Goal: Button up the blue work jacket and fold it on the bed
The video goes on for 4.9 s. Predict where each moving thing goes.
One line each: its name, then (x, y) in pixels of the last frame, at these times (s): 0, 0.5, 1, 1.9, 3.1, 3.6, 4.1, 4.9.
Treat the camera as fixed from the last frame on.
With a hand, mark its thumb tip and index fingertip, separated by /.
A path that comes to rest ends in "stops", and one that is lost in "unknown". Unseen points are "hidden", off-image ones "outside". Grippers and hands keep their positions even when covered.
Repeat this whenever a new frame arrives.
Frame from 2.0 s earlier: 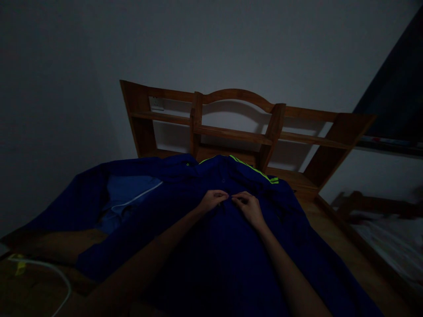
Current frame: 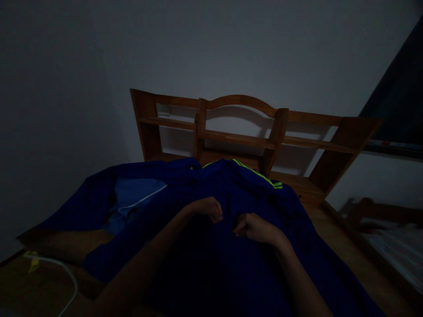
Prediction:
left hand: (223, 221)/(221, 216) (225, 208)/(224, 206) (227, 213)/(226, 212) (223, 218)/(228, 211) (226, 216)/(226, 212) (224, 216)/(227, 210) (231, 211)/(227, 209) (232, 220)/(226, 215)
right hand: (242, 234)/(236, 238) (245, 220)/(235, 215) (242, 218)/(239, 220) (232, 212)/(232, 213) (229, 218)/(230, 216) (231, 213)/(231, 214) stops

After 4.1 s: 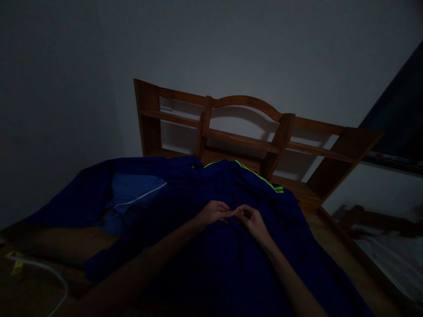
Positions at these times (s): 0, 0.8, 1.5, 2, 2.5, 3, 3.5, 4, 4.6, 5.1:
blue work jacket with reflective stripe: (226, 226) (226, 226) (228, 227) (230, 227) (230, 228) (231, 235) (233, 236) (236, 236) (238, 236) (238, 241)
left hand: (235, 214)/(230, 211) (236, 223)/(229, 217) (235, 219)/(231, 213) (236, 218)/(231, 214) (237, 212)/(232, 217) (232, 232)/(229, 226) (236, 226)/(238, 224) (234, 225)/(236, 225) (234, 226)/(236, 226) (239, 261)/(240, 247)
right hand: (236, 212)/(235, 213) (235, 213)/(235, 216) (237, 213)/(235, 213) (247, 203)/(241, 204) (250, 262)/(238, 245) (260, 268)/(253, 264) (252, 276)/(249, 271) (253, 284)/(244, 272) (254, 284)/(244, 271) (243, 276)/(242, 274)

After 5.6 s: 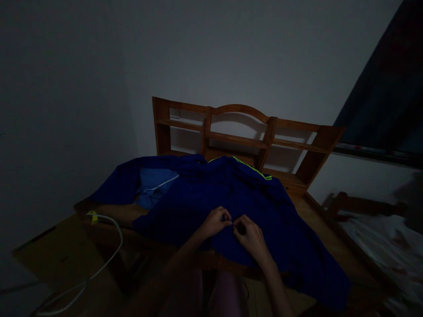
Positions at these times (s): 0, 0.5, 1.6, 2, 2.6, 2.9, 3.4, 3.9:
blue work jacket with reflective stripe: (228, 207) (228, 205) (228, 205) (228, 205) (228, 203) (227, 200) stops

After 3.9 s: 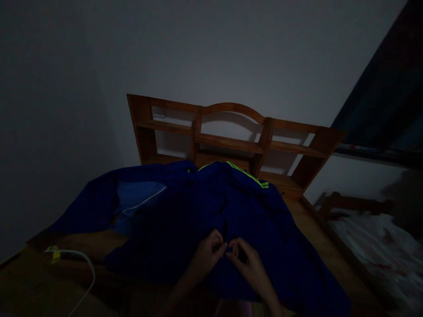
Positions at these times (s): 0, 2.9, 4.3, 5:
left hand: (225, 245)/(223, 245) (225, 244)/(223, 248) (227, 252)/(225, 255) (227, 247)/(226, 257)
right hand: (230, 253)/(230, 250) (240, 248)/(237, 240) (235, 252)/(233, 253) (237, 248)/(234, 251)

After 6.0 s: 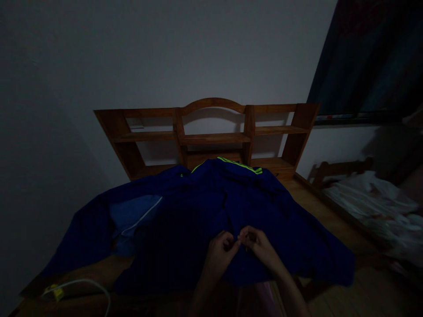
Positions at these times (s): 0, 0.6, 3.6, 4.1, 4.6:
blue work jacket with reflective stripe: (227, 215) (227, 215) (232, 237) (231, 225) (223, 217)
left hand: (238, 242)/(235, 247) (235, 241)/(234, 245) (199, 197)/(202, 190) unknown
right hand: (241, 237)/(241, 239) (239, 233)/(239, 237) (361, 224)/(363, 214) (272, 181)/(273, 180) (281, 165)/(278, 162)

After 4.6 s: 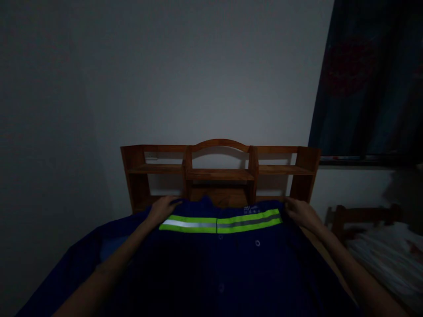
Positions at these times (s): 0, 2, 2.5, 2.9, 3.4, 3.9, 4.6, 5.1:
blue work jacket with reflective stripe: (221, 273) (228, 293) (219, 306) (215, 300) (218, 297) (223, 288) (216, 293) (214, 295)
left hand: (180, 204)/(181, 202) (227, 244)/(228, 234) unknown

